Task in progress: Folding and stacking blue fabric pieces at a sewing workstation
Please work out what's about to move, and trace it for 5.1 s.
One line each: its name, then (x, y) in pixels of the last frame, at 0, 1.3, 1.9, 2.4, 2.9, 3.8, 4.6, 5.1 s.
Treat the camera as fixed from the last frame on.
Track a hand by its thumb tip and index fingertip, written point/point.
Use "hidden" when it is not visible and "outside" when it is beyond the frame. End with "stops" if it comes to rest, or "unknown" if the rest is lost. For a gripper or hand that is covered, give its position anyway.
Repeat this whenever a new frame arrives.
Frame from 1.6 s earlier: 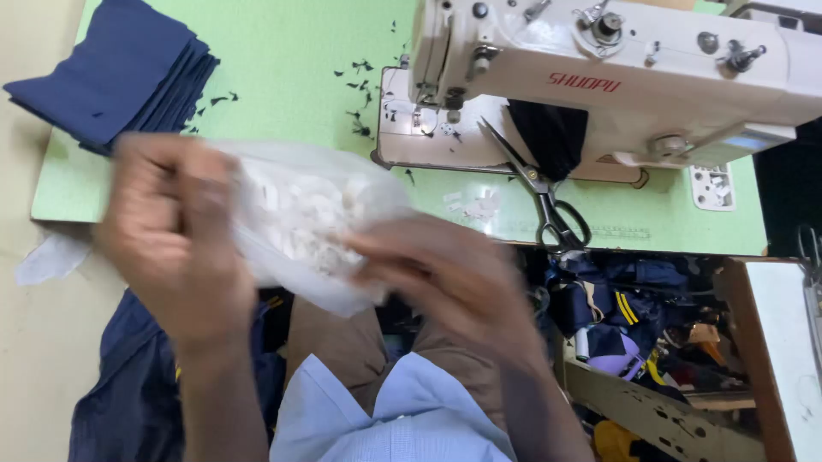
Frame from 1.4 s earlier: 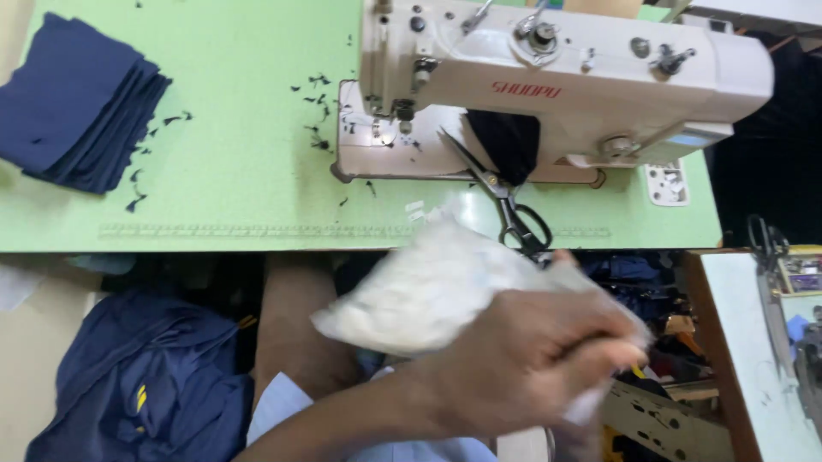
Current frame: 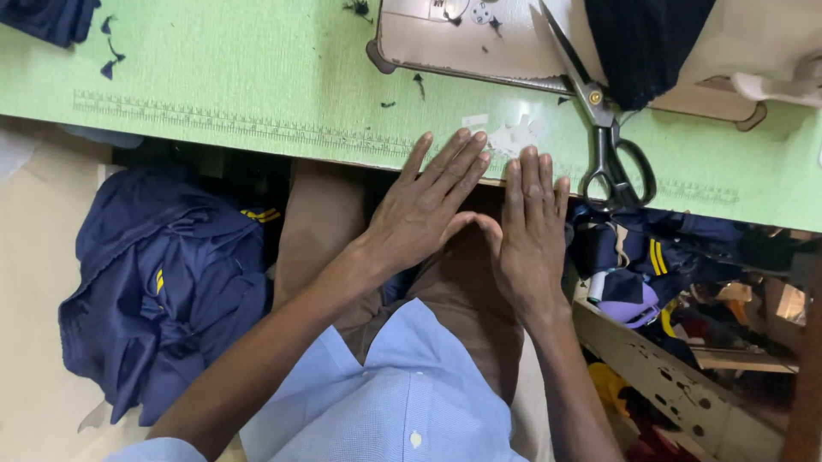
black-handled scissors: (597, 109) (597, 107) (597, 118) (597, 118) (597, 118) (597, 118) (597, 118) (580, 283)
large stack of navy fabric panels: (45, 18) (45, 18) (45, 18) (89, 12) (134, 6) (123, 9) stops
long navy fabric panel: hidden hidden hidden hidden hidden (370, 115) (379, 132) (364, 125)
left hand: (481, 212)/(491, 154) (364, 104)/(357, 51) (35, 48)/(63, 16) unknown
right hand: (475, 210)/(511, 160) (592, 135)/(610, 117) (160, 79)/(141, 38) (335, 107)/(328, 102) (337, 113)/(335, 116) (394, 130)/(383, 97) (578, 188)/(601, 182) (559, 311)/(565, 283)

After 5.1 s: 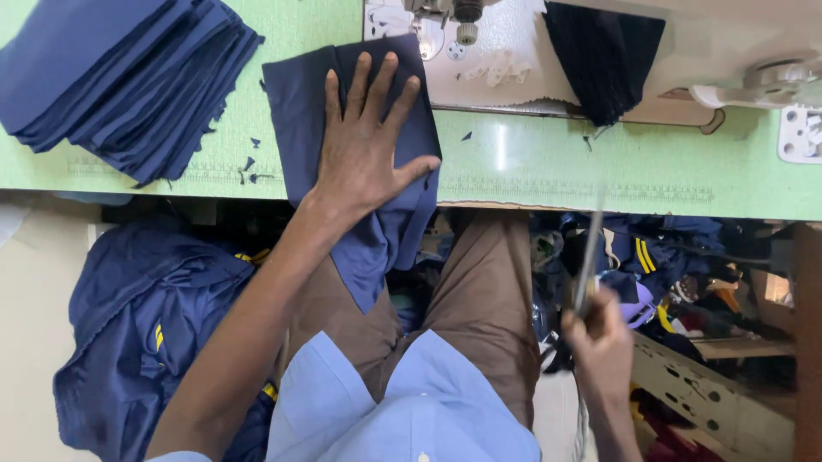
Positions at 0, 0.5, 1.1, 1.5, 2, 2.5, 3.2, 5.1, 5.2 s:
long navy fabric panel: (360, 160) (366, 160) (357, 159) (359, 154) (359, 154) (359, 154) (361, 162) (338, 148) (337, 145)
small bunch of navy fabric triangles: hidden hidden (629, 89) (565, 137) (569, 139) (553, 133) stops
navy fabric triangle: hidden hidden hidden hidden (607, 153) (448, 168) (406, 84) (381, 31) (384, 23)
left hand: (438, 162)/(420, 78) (460, 231)/(465, 139) (439, 188)/(437, 162) (538, 192)/(546, 175) (554, 181)/(559, 167) (440, 178)/(442, 157) (406, 53)/(398, 28) (416, 107)/(417, 71) (414, 95)/(412, 59)
right hand: (566, 319)/(568, 291) (580, 414)/(579, 416) (632, 83)/(626, 94) (560, 161)/(568, 163) (621, 161)/(620, 160) (455, 183)/(458, 171) (423, 107)/(417, 111) (661, 147)/(660, 221) (577, 154)/(574, 172)

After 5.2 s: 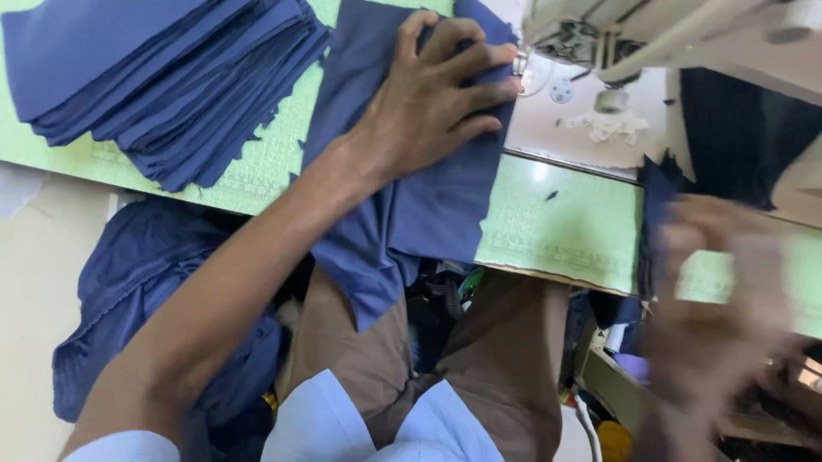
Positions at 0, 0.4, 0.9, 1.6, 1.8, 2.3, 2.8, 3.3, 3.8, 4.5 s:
long navy fabric panel: (401, 173) (425, 164) (452, 121) (433, 99) (433, 99) (433, 99) (433, 99) (416, 85) (430, 69) (449, 93)
small bunch of navy fabric triangles: (658, 205) (658, 205) (658, 205) (658, 205) (658, 205) (658, 205) (658, 205) (658, 205) (658, 205) (686, 213)
navy fabric triangle: (488, 32) (512, 19) hidden hidden hidden hidden hidden hidden hidden hidden
small white label: hidden hidden hidden (655, 167) (617, 177) (556, 200) (535, 163) (515, 109) (525, 81) outside
left hand: (500, 123)/(513, 84) (503, 101)/(511, 85) (553, 6)/outside (602, 187)/(621, 145) (596, 165)/(589, 168) (533, 196)/(544, 188) (522, 153)/(513, 160) (500, 132)/(519, 107) (500, 126)/(526, 88) (592, 224)/(597, 220)
right hand: (685, 235)/(676, 257) (455, 278)/(456, 245) (557, 186)/(565, 173) (640, 156)/(640, 162) (588, 171)/(602, 178) (545, 195)/(548, 202) (539, 160)/(538, 167) (530, 98)/(532, 112) (565, 115)/(537, 92) (687, 228)/(702, 237)

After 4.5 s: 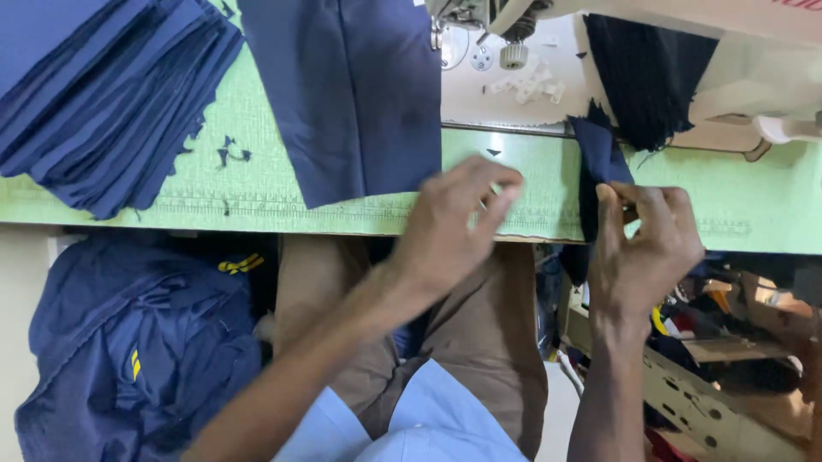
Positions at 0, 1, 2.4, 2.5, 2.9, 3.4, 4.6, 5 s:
long navy fabric panel: (360, 90) (335, 78) (339, 17) (335, 18) (321, 11) (328, 2) (325, 20) (325, 20)
long navy fabric panel: hidden hidden hidden hidden hidden hidden (242, 168) (396, 344)
navy fabric triangle: hidden (427, 137) (425, 88) (420, 67) (395, 25) (399, 3) (389, 23) (389, 23)
left hand: (513, 190)/(519, 186) (430, 92)/(431, 64) (450, 122)/(447, 59) (419, 118)/(433, 104) (405, 88)/(413, 72) (402, 62)/(406, 71) (131, 158)/(181, 162) (318, 188)/(333, 189)
right hand: (606, 180)/(620, 186) (441, 160)/(443, 174) (506, 114)/(500, 84) (561, 149)/(559, 127) unknown

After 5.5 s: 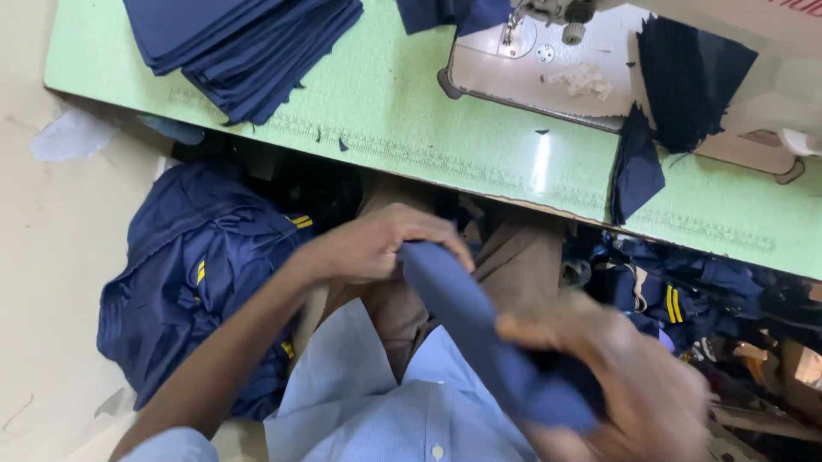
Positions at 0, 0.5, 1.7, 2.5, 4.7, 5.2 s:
long navy fabric panel: (482, 327) (419, 187) (427, 144) (427, 144) (423, 132) (426, 123)
small bunch of navy fabric triangles: (636, 167) (636, 167) (625, 166) (618, 150) stops
navy fabric triangle: hidden hidden (682, 170) (523, 121) (496, 32) (491, 13)
left hand: (407, 263)/(467, 273) (505, 85)/(495, 82) (580, 170)/(608, 155) (512, 125)/(513, 102) (497, 67)/(513, 48) (490, 66)/(500, 58)
right hand: (557, 372)/(511, 330) (438, 293)/(440, 299) (713, 171)/(705, 168) (520, 140)/(537, 132) unknown

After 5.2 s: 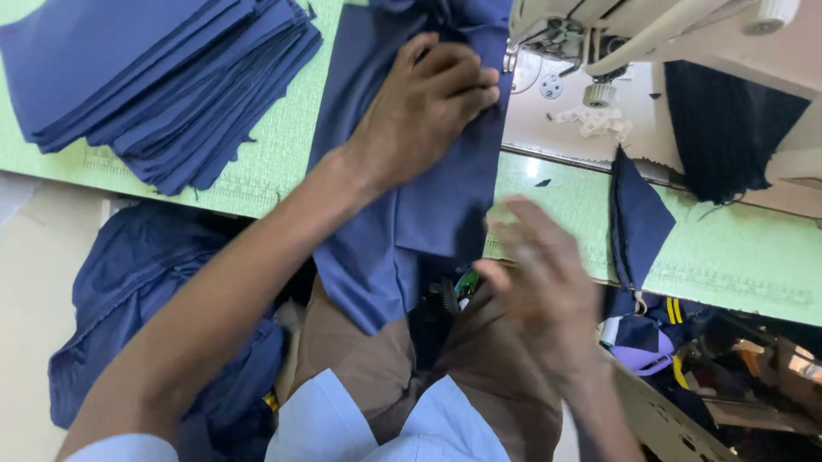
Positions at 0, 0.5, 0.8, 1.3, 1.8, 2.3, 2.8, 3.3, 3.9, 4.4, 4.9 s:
long navy fabric panel: (408, 173) (412, 135) (415, 110) (409, 110) (415, 99) (409, 92) (416, 95) (418, 95) (422, 94) (422, 94) (408, 103)
navy fabric triangle: hidden hidden hidden hidden hidden hidden hidden hidden (513, 231) (460, 213) (495, 149)
small white label: hidden hidden hidden (530, 163) (506, 121) (503, 121) (507, 62) hidden hidden hidden hidden
right hand: (488, 258)/(501, 221) (615, 137)/(602, 137) (631, 70)/(638, 71) (529, 174)/(533, 172) (519, 113)/(517, 125) (515, 114)/(529, 122) (533, 114)/(518, 84) (627, 224)/(643, 225) (525, 235)/(551, 216) (482, 218)/(487, 220) (501, 171)/(501, 189)

